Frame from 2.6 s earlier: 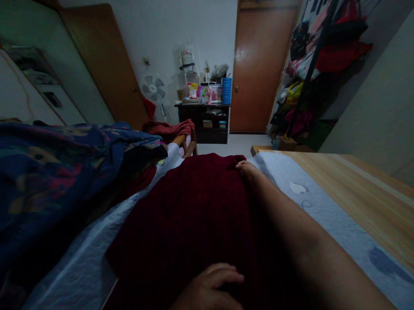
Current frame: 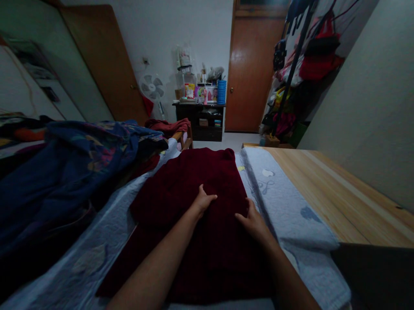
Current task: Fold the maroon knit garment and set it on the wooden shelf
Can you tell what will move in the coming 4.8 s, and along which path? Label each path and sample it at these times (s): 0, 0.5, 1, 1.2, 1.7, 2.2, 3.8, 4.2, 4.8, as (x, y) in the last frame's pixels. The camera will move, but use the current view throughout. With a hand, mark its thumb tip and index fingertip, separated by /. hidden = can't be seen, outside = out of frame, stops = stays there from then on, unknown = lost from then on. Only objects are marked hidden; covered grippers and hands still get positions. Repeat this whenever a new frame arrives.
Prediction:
left hand: (217, 195)/(204, 183) (219, 217)/(220, 201) (216, 219)/(219, 204) (226, 213)/(235, 205) (235, 217)/(234, 203) (233, 213)/(234, 200) unknown
right hand: (237, 214)/(243, 198) (245, 228)/(247, 207) (248, 230)/(247, 212) (245, 232)/(240, 216) (243, 239)/(241, 222) (250, 228)/(249, 215) (248, 228)/(241, 208) (245, 232)/(238, 210) (239, 234)/(237, 214)

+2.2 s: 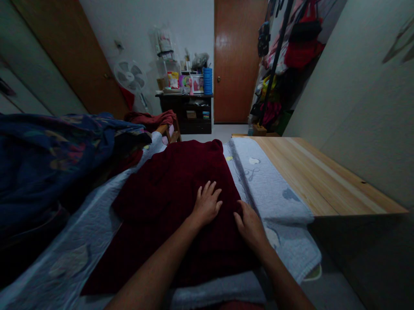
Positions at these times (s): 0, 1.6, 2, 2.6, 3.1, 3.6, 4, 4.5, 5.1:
maroon knit garment: (181, 209) (182, 211) (180, 210) (180, 209) (181, 209) (181, 211) (181, 207) (181, 198) (179, 194)
right hand: (236, 213)/(235, 201) (233, 213)/(226, 195) (230, 216)/(224, 197) (224, 219)/(223, 201) (236, 216)/(230, 204) (227, 218)/(222, 203) (227, 201)/(223, 195) (220, 157)/(220, 153) (212, 146)/(213, 145)

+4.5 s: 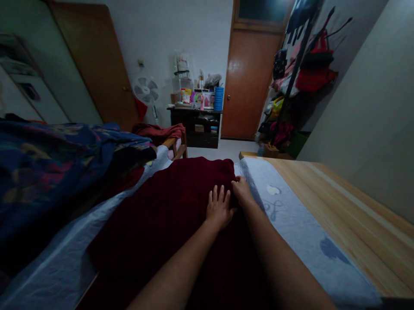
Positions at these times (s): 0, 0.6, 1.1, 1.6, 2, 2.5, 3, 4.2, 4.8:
maroon knit garment: (182, 234) (179, 226) (177, 226) stops
left hand: (237, 207)/(229, 190) (236, 210)/(230, 193) (229, 197)/(221, 187) (229, 201)/(221, 187) (230, 202)/(221, 187) (229, 202)/(218, 186) (229, 202)/(218, 186) (226, 199)/(219, 187) (226, 200)/(222, 187)
right hand: (233, 182)/(233, 176) (223, 166)/(224, 165) (226, 166)/(224, 167) (227, 168)/(227, 167) (227, 169)/(225, 168) (218, 171)/(223, 164) (218, 170)/(224, 163) (221, 177)/(227, 176) (224, 171)/(223, 164)

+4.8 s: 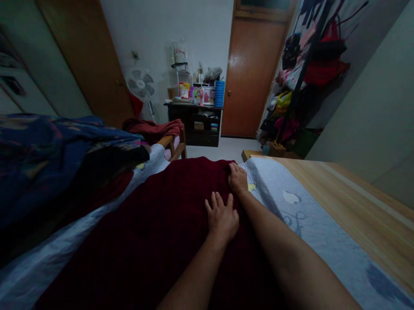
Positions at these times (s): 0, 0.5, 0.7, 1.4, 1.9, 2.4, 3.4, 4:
maroon knit garment: (175, 239) (176, 241) (176, 240) (175, 240) (181, 256) stops
left hand: (235, 211)/(230, 194) (232, 209)/(227, 195) (232, 209)/(228, 194) (232, 209)/(228, 195) (230, 207)/(228, 196) (231, 211)/(232, 198) (239, 213)/(233, 198) (254, 258)/(254, 239)
right hand: (230, 174)/(229, 165) (229, 185)/(226, 178) (226, 185)/(230, 176) (229, 182)/(228, 176) (232, 199)/(231, 190) (238, 220)/(237, 204) outside/(253, 267) outside/(258, 281)

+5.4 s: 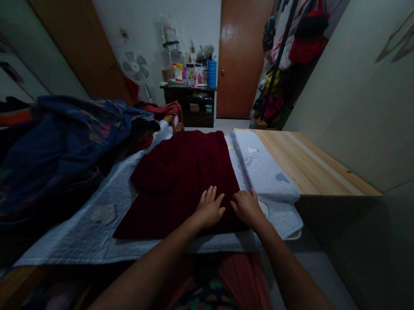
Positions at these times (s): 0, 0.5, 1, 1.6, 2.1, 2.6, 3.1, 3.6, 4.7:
left hand: (224, 208)/(223, 194) (219, 210)/(217, 193) (223, 214)/(216, 195) (221, 215)/(216, 196) (217, 181)/(218, 174) (218, 168)/(212, 158) (220, 159)/(213, 150) (218, 161)/(214, 152) (218, 197)/(214, 184)
right hand: (231, 202)/(230, 201) (224, 204)/(222, 191) (235, 207)/(232, 198) (221, 191)/(219, 181) (220, 192)/(219, 181) (220, 192)/(219, 181) (219, 192)/(218, 181) (219, 193)/(218, 181) (224, 193)/(219, 183)

